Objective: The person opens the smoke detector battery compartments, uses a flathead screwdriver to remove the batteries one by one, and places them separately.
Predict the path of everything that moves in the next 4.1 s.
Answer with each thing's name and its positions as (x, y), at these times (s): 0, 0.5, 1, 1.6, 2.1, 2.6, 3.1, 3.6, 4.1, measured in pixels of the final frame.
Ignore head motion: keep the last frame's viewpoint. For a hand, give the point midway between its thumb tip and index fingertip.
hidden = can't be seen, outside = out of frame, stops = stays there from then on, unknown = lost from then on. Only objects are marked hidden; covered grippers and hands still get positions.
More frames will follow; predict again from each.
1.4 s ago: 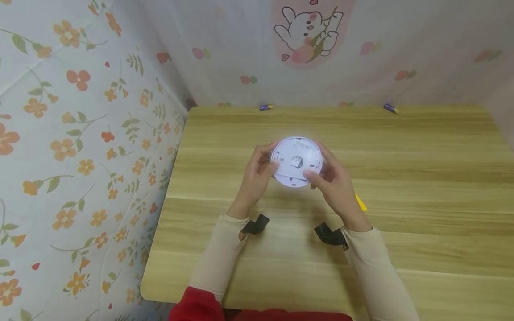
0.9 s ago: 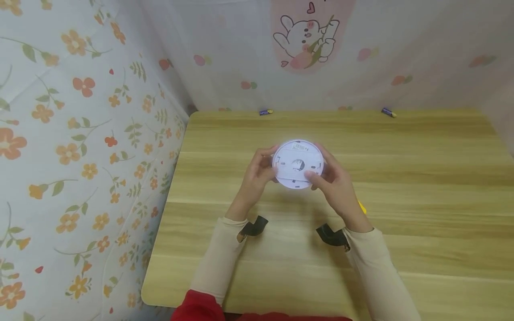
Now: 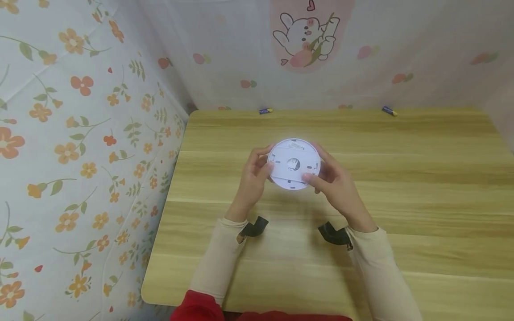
white round smoke detector: (294, 165) (300, 165) (299, 165) (297, 166) (293, 174) (293, 175) (290, 179) (286, 178) (291, 183)
white smoke detector mounting plate: (294, 162) (300, 161) (300, 162) (298, 164) (294, 171) (295, 172) (304, 165) (304, 178) (302, 182)
left hand: (277, 156) (283, 161) (281, 162) (281, 164) (282, 170) (285, 173) (282, 171) (280, 173) (283, 175)
right hand: (311, 159) (317, 158) (315, 158) (311, 161) (302, 172) (304, 175) (315, 164) (313, 161) (291, 166)

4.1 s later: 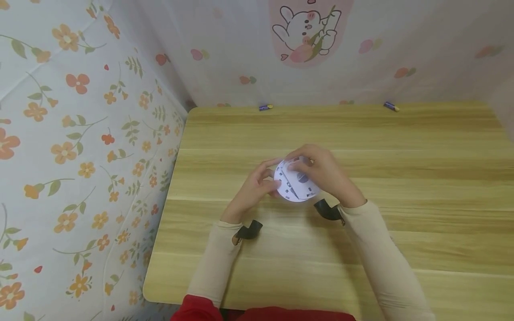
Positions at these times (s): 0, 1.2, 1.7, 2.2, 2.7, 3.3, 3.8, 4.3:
white round smoke detector: (292, 181) (289, 170) (290, 171) (288, 170) (286, 172) stops
white smoke detector mounting plate: (303, 179) (290, 168) (290, 169) (289, 166) (288, 170) (287, 174) stops
left hand: (284, 172) (277, 165) (276, 163) (274, 163) (278, 163) (286, 177) stops
right hand: (292, 164) (304, 163) (303, 162) (297, 164) (291, 172) (289, 176) (287, 175) (284, 174)

